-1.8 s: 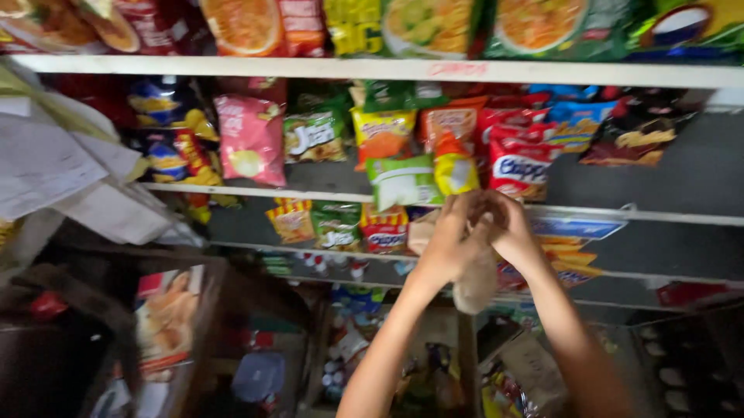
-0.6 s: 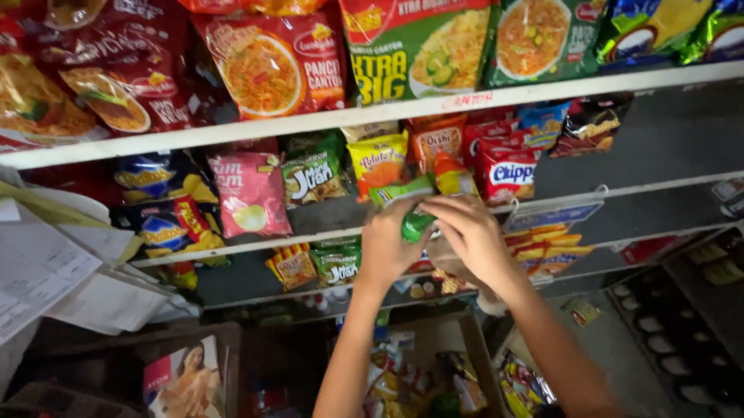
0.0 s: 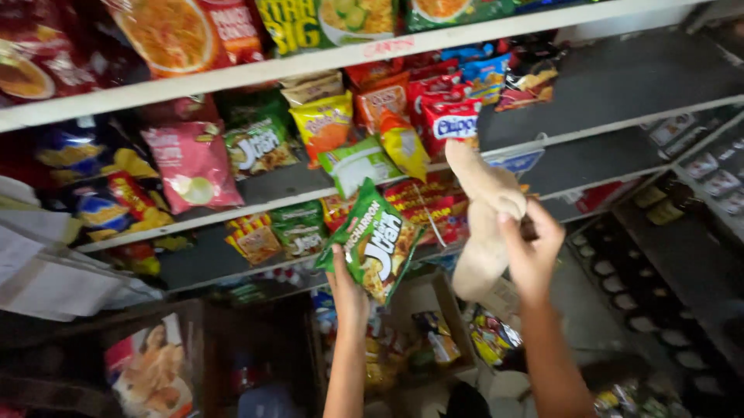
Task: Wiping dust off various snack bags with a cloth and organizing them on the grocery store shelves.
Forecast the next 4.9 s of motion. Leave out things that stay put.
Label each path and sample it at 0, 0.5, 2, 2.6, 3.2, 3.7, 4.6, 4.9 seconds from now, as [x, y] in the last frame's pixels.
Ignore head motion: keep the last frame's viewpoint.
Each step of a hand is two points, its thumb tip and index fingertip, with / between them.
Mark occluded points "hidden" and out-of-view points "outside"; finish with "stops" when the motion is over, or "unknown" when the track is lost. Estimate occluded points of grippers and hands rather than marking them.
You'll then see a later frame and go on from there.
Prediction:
beige cloth: [486, 218] [462, 250] [499, 254] [438, 288] [433, 242] [453, 250] [435, 266] [439, 233]
green Mang Juan chicharron bag: [375, 244] [443, 280] [427, 302] [431, 304] [400, 270] [419, 286] [394, 283] [437, 309]
left hand: [334, 249]/[343, 240] [405, 282]/[425, 266] [377, 273]/[408, 269] [454, 316]/[430, 275] [429, 299]/[421, 284] [423, 308]/[411, 280] [423, 310]/[409, 279] [440, 335]/[426, 278]
right hand: [501, 215]/[502, 201] [465, 231]/[463, 213] [504, 248]/[511, 239] [449, 254]/[446, 263] [439, 281]/[446, 254] [456, 242]/[444, 240] [460, 286]/[451, 256] [449, 228]/[443, 220]

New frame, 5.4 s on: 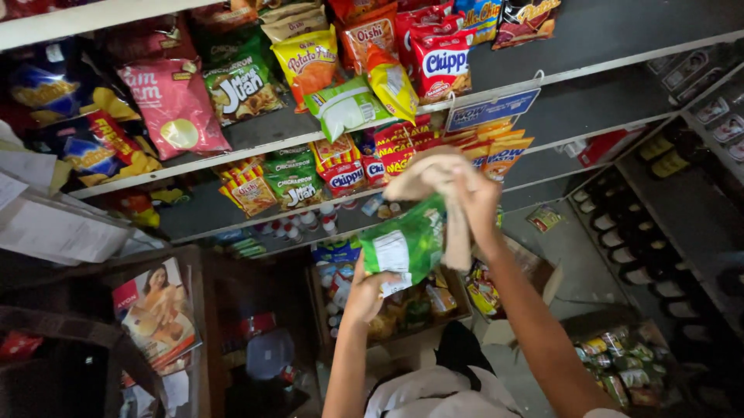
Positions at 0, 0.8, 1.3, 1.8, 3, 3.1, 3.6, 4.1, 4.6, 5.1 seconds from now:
beige cloth: [439, 188] [438, 212] [447, 189] [386, 136] [407, 143] stops
green Mang Juan chicharron bag: [407, 244] [402, 217] [370, 212] [370, 202] [539, 87] [577, 59] outside outside outside hidden
left hand: [395, 277]/[384, 238] [373, 229]/[369, 207] [344, 212]/[347, 204] [347, 207]/[345, 193] [507, 110]/[486, 82] [535, 92]/[516, 55] [608, 27]/outside outside [598, 20]/[600, 8] [490, 81]/[493, 76]
right hand: [455, 171]/[451, 171] [424, 207]/[421, 188] [458, 173]/[436, 169] [403, 149]/[400, 117] [540, 109]/[539, 90] [578, 84]/[581, 63] outside outside [589, 6]/outside [485, 80]/[472, 62]

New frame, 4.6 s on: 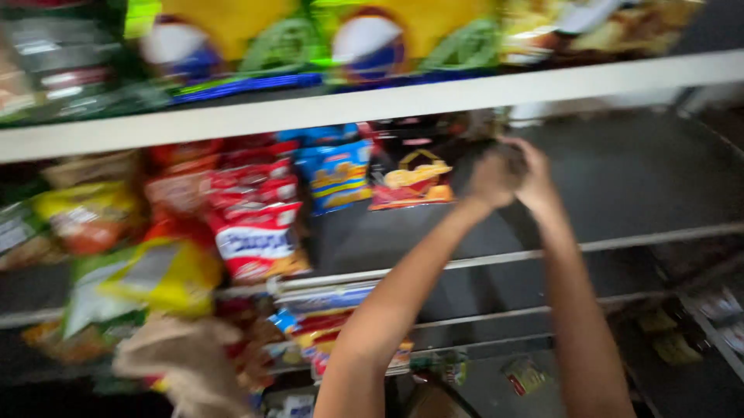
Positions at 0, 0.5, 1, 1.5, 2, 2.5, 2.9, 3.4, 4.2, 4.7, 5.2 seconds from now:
beige cloth: [186, 362] [186, 362] [186, 362] [186, 362] [186, 328] [229, 372] outside outside [202, 413] outside outside
green Mang Juan chicharron bag: outside outside outside outside [25, 401] outside outside outside outside outside outside
left hand: [517, 178]/[520, 165] [322, 263]/[336, 251] [49, 254]/[44, 241] [26, 241]/[29, 230] [37, 413]/[84, 352] outside/[112, 387] outside outside outside outside outside
right hand: [497, 166]/[500, 142] [301, 267]/[282, 243] [68, 226]/[75, 204] [24, 230]/[39, 234] [168, 366]/[179, 368] [253, 409]/[256, 404] outside/[116, 399] outside/[166, 397] outside/[193, 406] outside outside

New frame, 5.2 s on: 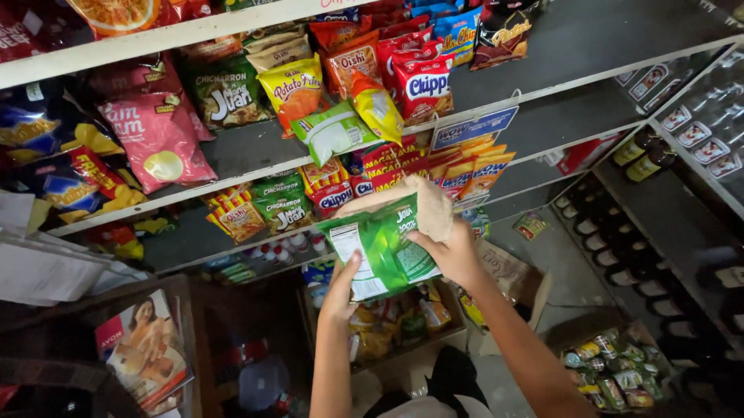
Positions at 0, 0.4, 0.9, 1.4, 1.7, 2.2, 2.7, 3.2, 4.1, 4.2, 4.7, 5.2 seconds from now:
beige cloth: [421, 200] [398, 236] [391, 235] [402, 208] [452, 192] [403, 204] [400, 221] [435, 208] [457, 218] [453, 217] [410, 207] [387, 181]
green Mang Juan chicharron bag: [386, 246] [347, 227] [368, 239] [392, 253] [365, 231] [369, 244] [348, 238] [368, 240] [388, 242] [378, 231] [371, 236] [344, 248]
left hand: [355, 255]/[356, 243] [383, 253]/[371, 226] [385, 267]/[372, 245] [393, 258]/[379, 230] [348, 246]/[347, 236] [363, 251]/[370, 239] [362, 255]/[366, 241] [350, 258]/[353, 246] [356, 245]/[361, 244] [353, 239]/[349, 240] [372, 239]/[388, 245] [320, 262]/[327, 262]
right hand: [411, 235]/[417, 226] [384, 283]/[378, 248] [375, 280]/[364, 263] [422, 193]/[411, 182] [492, 197]/[473, 190] [410, 209]/[411, 187] [383, 266]/[369, 237] [425, 203]/[424, 202] [447, 207]/[452, 188] [451, 220]/[453, 202] [402, 179]/[404, 158] [407, 176]/[395, 168]

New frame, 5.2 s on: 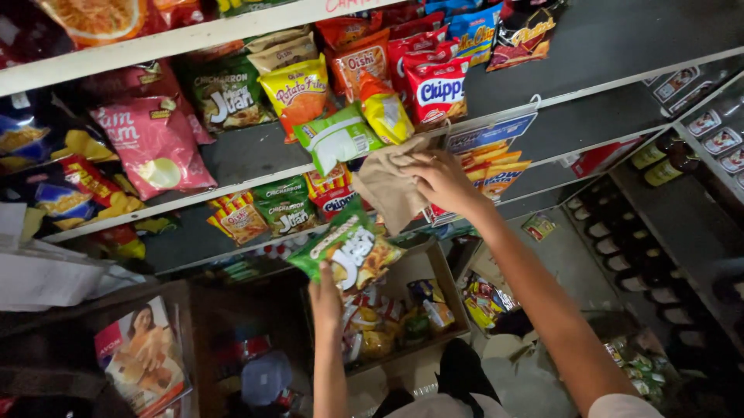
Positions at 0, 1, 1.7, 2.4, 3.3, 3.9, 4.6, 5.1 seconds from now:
green Mang Juan chicharron bag: [346, 252] [642, 56] [553, 6] [566, 2] stops
green Mang Juan chicharron bag: hidden hidden hidden hidden hidden [280, 17] [275, 51] [337, 192]
left hand: [322, 265]/[329, 264] [606, 103]/[579, 72] [558, 46]/[557, 11] [584, 46]/[596, 25] [292, 151]/[287, 135] [269, 30]/outside [239, 43]/[211, 32] [314, 195]/[316, 184]
right hand: [414, 180]/[402, 171] [632, 78]/[642, 54] [569, 8]/[560, 13] [593, 29]/[592, 16] [299, 133]/[289, 119] [313, 10]/outside [298, 51]/[312, 49] [407, 194]/[414, 161]

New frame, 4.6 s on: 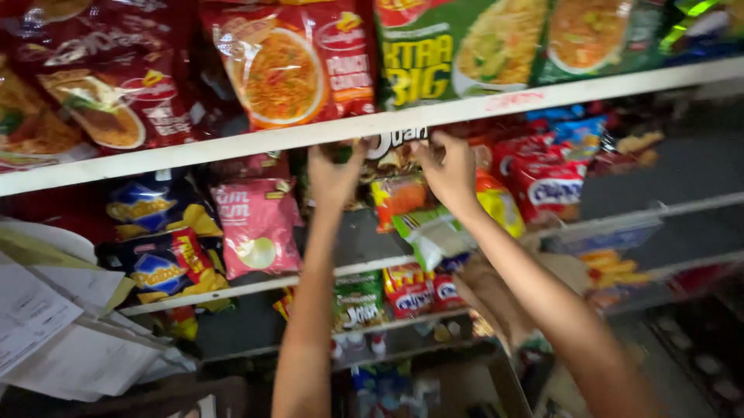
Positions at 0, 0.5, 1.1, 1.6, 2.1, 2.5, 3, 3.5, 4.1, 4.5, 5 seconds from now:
beige cloth: [511, 296] [515, 280] [561, 372] [572, 367] [578, 362] [717, 327] [605, 320] [629, 347] [595, 319] [551, 390] [597, 325]
green Mang Juan chicharron bag: [393, 149] [442, 296] hidden hidden [562, 416] [551, 370] [520, 368] [505, 317] [524, 339] [528, 310] [535, 351]
left hand: [363, 141]/[335, 130] [421, 300]/[415, 284] [559, 367]/[542, 330] [567, 412]/[570, 381] [580, 416]/[574, 381] [536, 381]/[530, 363] [511, 372]/[504, 348] [482, 338]/[475, 320] [516, 337]/[538, 319] [498, 343]/[551, 350] [519, 368]/[529, 332]
right hand: [416, 149]/[426, 148] [523, 306]/[536, 270] [562, 377]/[547, 351] [577, 395]/[578, 387] [581, 396]/[587, 388] [720, 312]/[719, 299] [603, 338]/[606, 287] [667, 355]/[652, 345] [601, 360]/[590, 340] [575, 412]/[567, 402] [585, 372]/[594, 332]

